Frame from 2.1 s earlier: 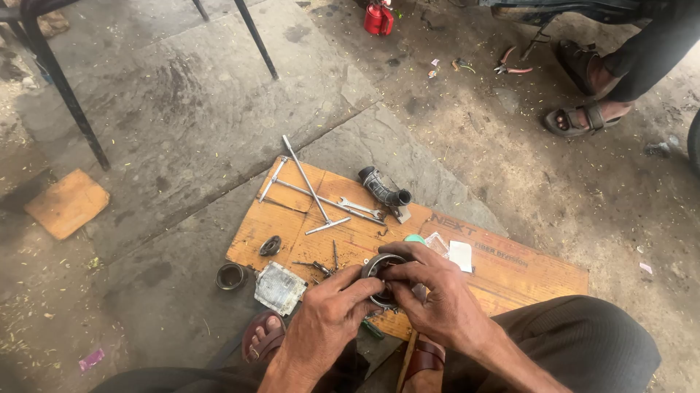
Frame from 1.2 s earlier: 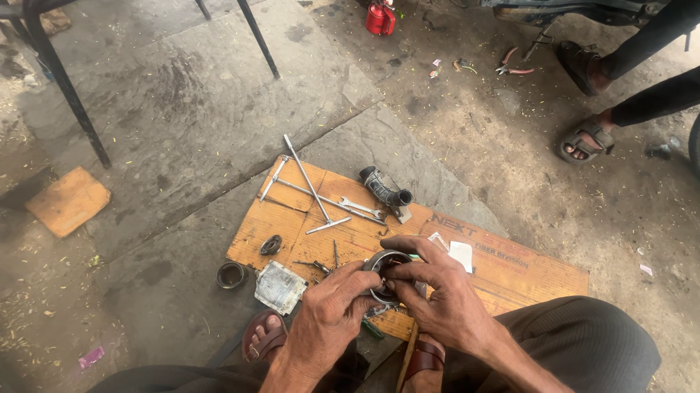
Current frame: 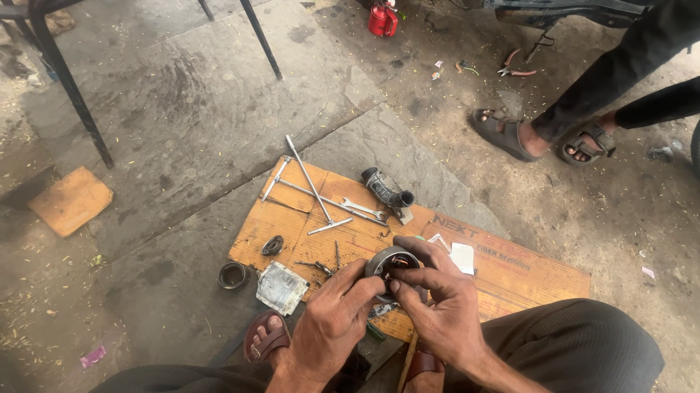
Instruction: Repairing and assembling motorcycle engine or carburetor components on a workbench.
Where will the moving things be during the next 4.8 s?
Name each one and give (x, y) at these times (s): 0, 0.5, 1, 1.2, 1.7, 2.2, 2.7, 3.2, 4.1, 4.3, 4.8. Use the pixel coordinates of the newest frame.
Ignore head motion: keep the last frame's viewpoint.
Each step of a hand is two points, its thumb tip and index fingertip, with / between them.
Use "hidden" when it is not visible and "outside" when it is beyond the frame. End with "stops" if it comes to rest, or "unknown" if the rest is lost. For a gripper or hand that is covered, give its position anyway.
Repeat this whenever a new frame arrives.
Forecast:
round grey metal motor housing: (392, 272) (398, 272) (397, 273) (397, 271) (397, 272) (395, 272) (395, 271) (398, 273) (396, 279) (393, 283) (394, 296)
left hand: (378, 296)/(377, 280) (372, 303)/(381, 290) (369, 303)/(380, 289) (372, 300)/(380, 287) (371, 301)/(379, 290) (372, 299)/(382, 287) (373, 300)/(384, 287) (377, 297)/(382, 270) (380, 301)/(391, 264) (381, 303)/(383, 267) (372, 295)/(377, 272)
right hand: (396, 286)/(390, 273) (401, 290)/(397, 280) (398, 292)/(393, 280) (401, 289)/(398, 277) (397, 289)/(400, 277) (396, 293)/(395, 277) (398, 287)/(400, 278) (403, 294)/(399, 276) (402, 292)/(395, 277) (407, 290)/(397, 275) (408, 308)/(401, 294)

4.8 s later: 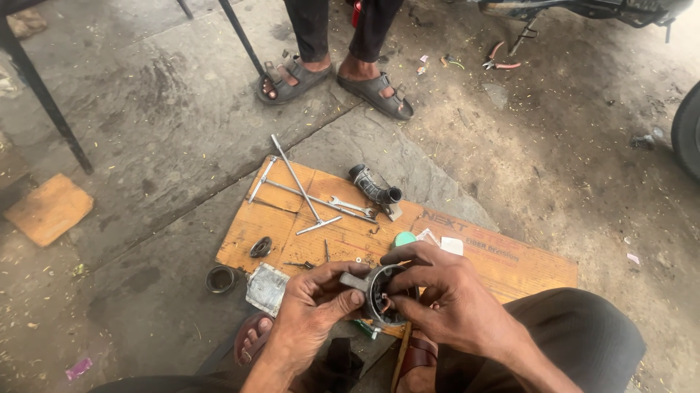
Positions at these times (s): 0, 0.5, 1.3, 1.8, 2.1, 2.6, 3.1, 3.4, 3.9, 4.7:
right hand: (396, 306)/(389, 292) (395, 316)/(387, 300) (393, 316)/(383, 299) (392, 315)/(381, 298) (393, 315)/(383, 296) (389, 317)/(381, 302) (392, 316)/(385, 296) (391, 314)/(383, 295) (383, 312)/(380, 297) (381, 307)/(376, 291)

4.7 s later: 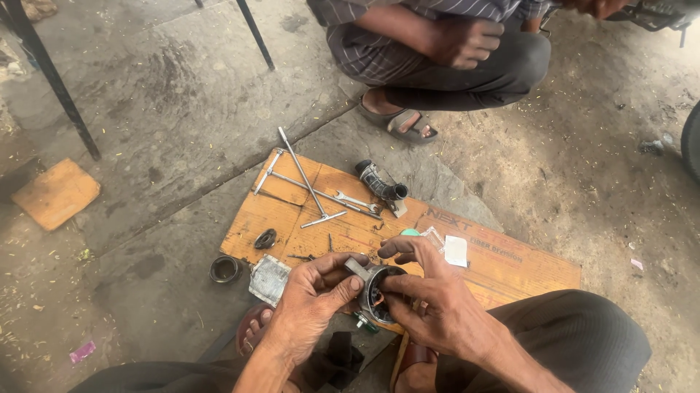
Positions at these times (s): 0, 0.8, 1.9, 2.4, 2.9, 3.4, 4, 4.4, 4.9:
round grey metal motor housing: (380, 293) (378, 290) (375, 285) (375, 280) stops
left hand: (361, 279)/(367, 262) (360, 278)/(363, 261) (356, 265)/(356, 252) (358, 264)/(362, 261) (358, 265)/(361, 263) (357, 265)/(359, 261) stops
right hand: (388, 304)/(383, 287) (388, 303)/(384, 288) (382, 294)/(379, 278) (380, 285)/(380, 272) (382, 287)/(377, 271) (378, 281)/(376, 270) (375, 284)/(374, 272) (375, 283)/(373, 268) (379, 287)/(371, 270)

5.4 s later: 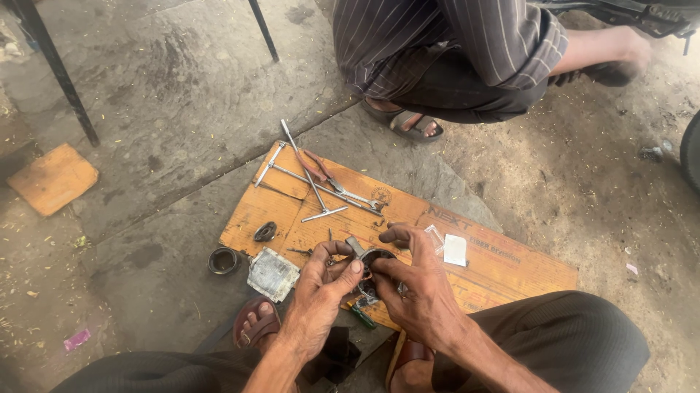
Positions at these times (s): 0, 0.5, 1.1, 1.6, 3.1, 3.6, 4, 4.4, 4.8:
round grey metal motor housing: (374, 273) (374, 266) (370, 265) (370, 266) (376, 256) stops
left hand: (357, 261)/(354, 254) (356, 258)/(353, 250) (367, 275)/(350, 248) (368, 278)/(350, 249) (370, 275)/(350, 229) stops
right hand: (378, 281)/(374, 265) (374, 271)/(372, 261) (375, 273)/(375, 258) (373, 275)/(373, 261) (377, 270)/(374, 255) (379, 270)/(378, 253) (381, 270)/(380, 258) (379, 269)/(380, 253) (374, 266)/(377, 253)

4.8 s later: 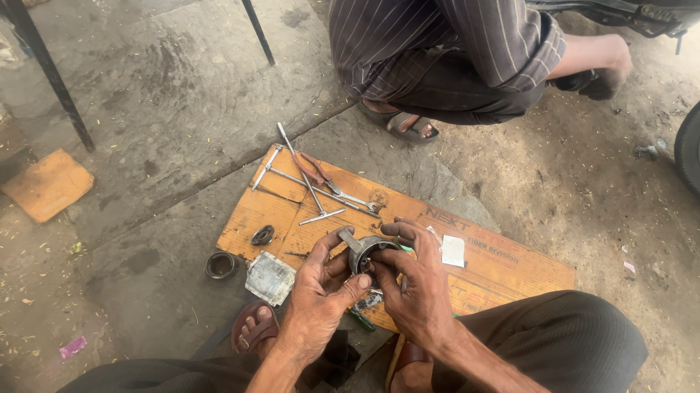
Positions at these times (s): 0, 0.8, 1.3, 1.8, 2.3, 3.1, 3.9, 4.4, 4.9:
left hand: (370, 280)/(352, 232) (370, 278)/(350, 232) (369, 274)/(350, 231) (363, 274)/(348, 231) (367, 278)/(349, 233) (372, 280)/(350, 232) (373, 288)/(346, 236) (379, 298)/(354, 240) (376, 300)/(351, 244)

